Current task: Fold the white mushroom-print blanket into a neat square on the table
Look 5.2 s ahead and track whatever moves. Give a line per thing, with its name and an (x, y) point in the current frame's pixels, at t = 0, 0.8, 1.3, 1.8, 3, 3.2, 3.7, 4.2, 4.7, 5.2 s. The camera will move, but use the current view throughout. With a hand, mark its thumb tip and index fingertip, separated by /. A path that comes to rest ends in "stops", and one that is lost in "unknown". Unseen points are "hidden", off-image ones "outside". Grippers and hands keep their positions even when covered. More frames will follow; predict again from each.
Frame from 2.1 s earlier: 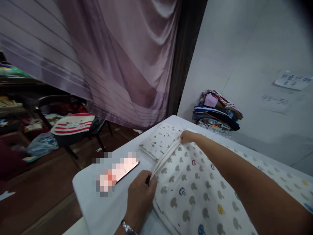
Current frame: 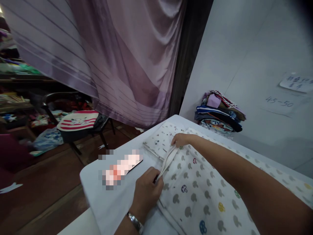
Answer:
left hand: (160, 178)/(159, 182) (151, 173)/(150, 179) (151, 174)/(151, 175) (149, 174)/(149, 174) (149, 174)/(150, 175) (149, 174)/(150, 175) (148, 172)/(149, 172) (148, 173)/(150, 173) (148, 173)/(147, 165) (146, 173)/(148, 171)
right hand: (178, 146)/(172, 146) (169, 140)/(168, 141) (169, 147)/(165, 146) (167, 144)/(163, 144) (167, 147)/(165, 147) (167, 148)/(165, 147) (167, 147)/(163, 147) (163, 151)/(161, 154) (158, 148)/(158, 150) (165, 155)/(158, 152)

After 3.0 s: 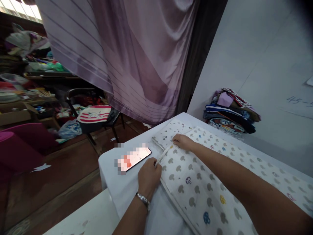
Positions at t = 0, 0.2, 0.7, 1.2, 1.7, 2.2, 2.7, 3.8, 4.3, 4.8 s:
left hand: (157, 165)/(158, 166) (157, 166)/(158, 166) (156, 164)/(157, 164) (157, 164)/(158, 164) (156, 165)/(155, 157) (155, 165)/(156, 163) (155, 165)/(157, 164) (155, 165)/(157, 158) (155, 164)/(155, 159) (154, 164)/(154, 157)
right hand: (174, 143)/(172, 143) (174, 144)/(172, 143) (174, 143)/(170, 143) (170, 146)/(168, 148) (166, 143)/(165, 145) (173, 149)/(166, 147) (169, 147)/(166, 147) (168, 148)/(167, 149) (167, 149)/(165, 147) (169, 146)/(167, 145)

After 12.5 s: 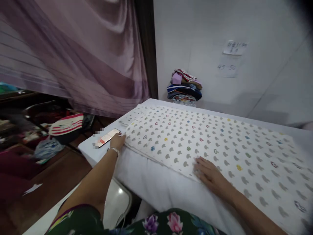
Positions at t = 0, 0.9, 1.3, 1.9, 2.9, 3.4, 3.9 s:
white mushroom-print blanket: (201, 142) (201, 142) (199, 141) (199, 141) (199, 141) (198, 139) (194, 140)
left hand: (125, 136)/(122, 134) (138, 151)/(141, 151) (138, 150)/(140, 150) (133, 155)/(135, 155) (141, 158)/(142, 160) (140, 153)/(141, 156) (126, 142)/(124, 147)
right hand: (199, 175)/(194, 164) (174, 171)/(172, 171) (174, 169)/(172, 171) (173, 170)/(170, 170) (172, 169)/(170, 169) stops

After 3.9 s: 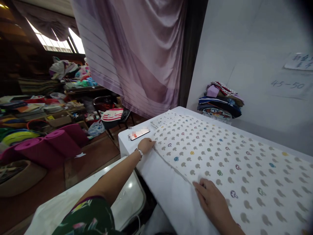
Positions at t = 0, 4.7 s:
white mushroom-print blanket: (231, 163) (301, 212)
left hand: (154, 141)/(151, 145) outside
right hand: (198, 190)/(193, 184) outside

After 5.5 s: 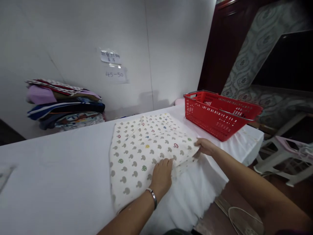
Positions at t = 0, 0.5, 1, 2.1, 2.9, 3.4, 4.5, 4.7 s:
left hand: (166, 172)/(173, 162) (170, 176)/(176, 175) (165, 176)/(173, 170) (147, 186)/(156, 181) (148, 185)/(157, 177) (158, 183)/(162, 184) (158, 185)/(161, 183) (158, 183)/(161, 181)
right hand: (196, 146)/(190, 140) (198, 148)/(194, 143) (197, 150)/(196, 147) (198, 149)/(199, 148) (198, 148)/(198, 146) (192, 163)/(188, 162) (188, 168)/(185, 168) (189, 169)/(186, 169)

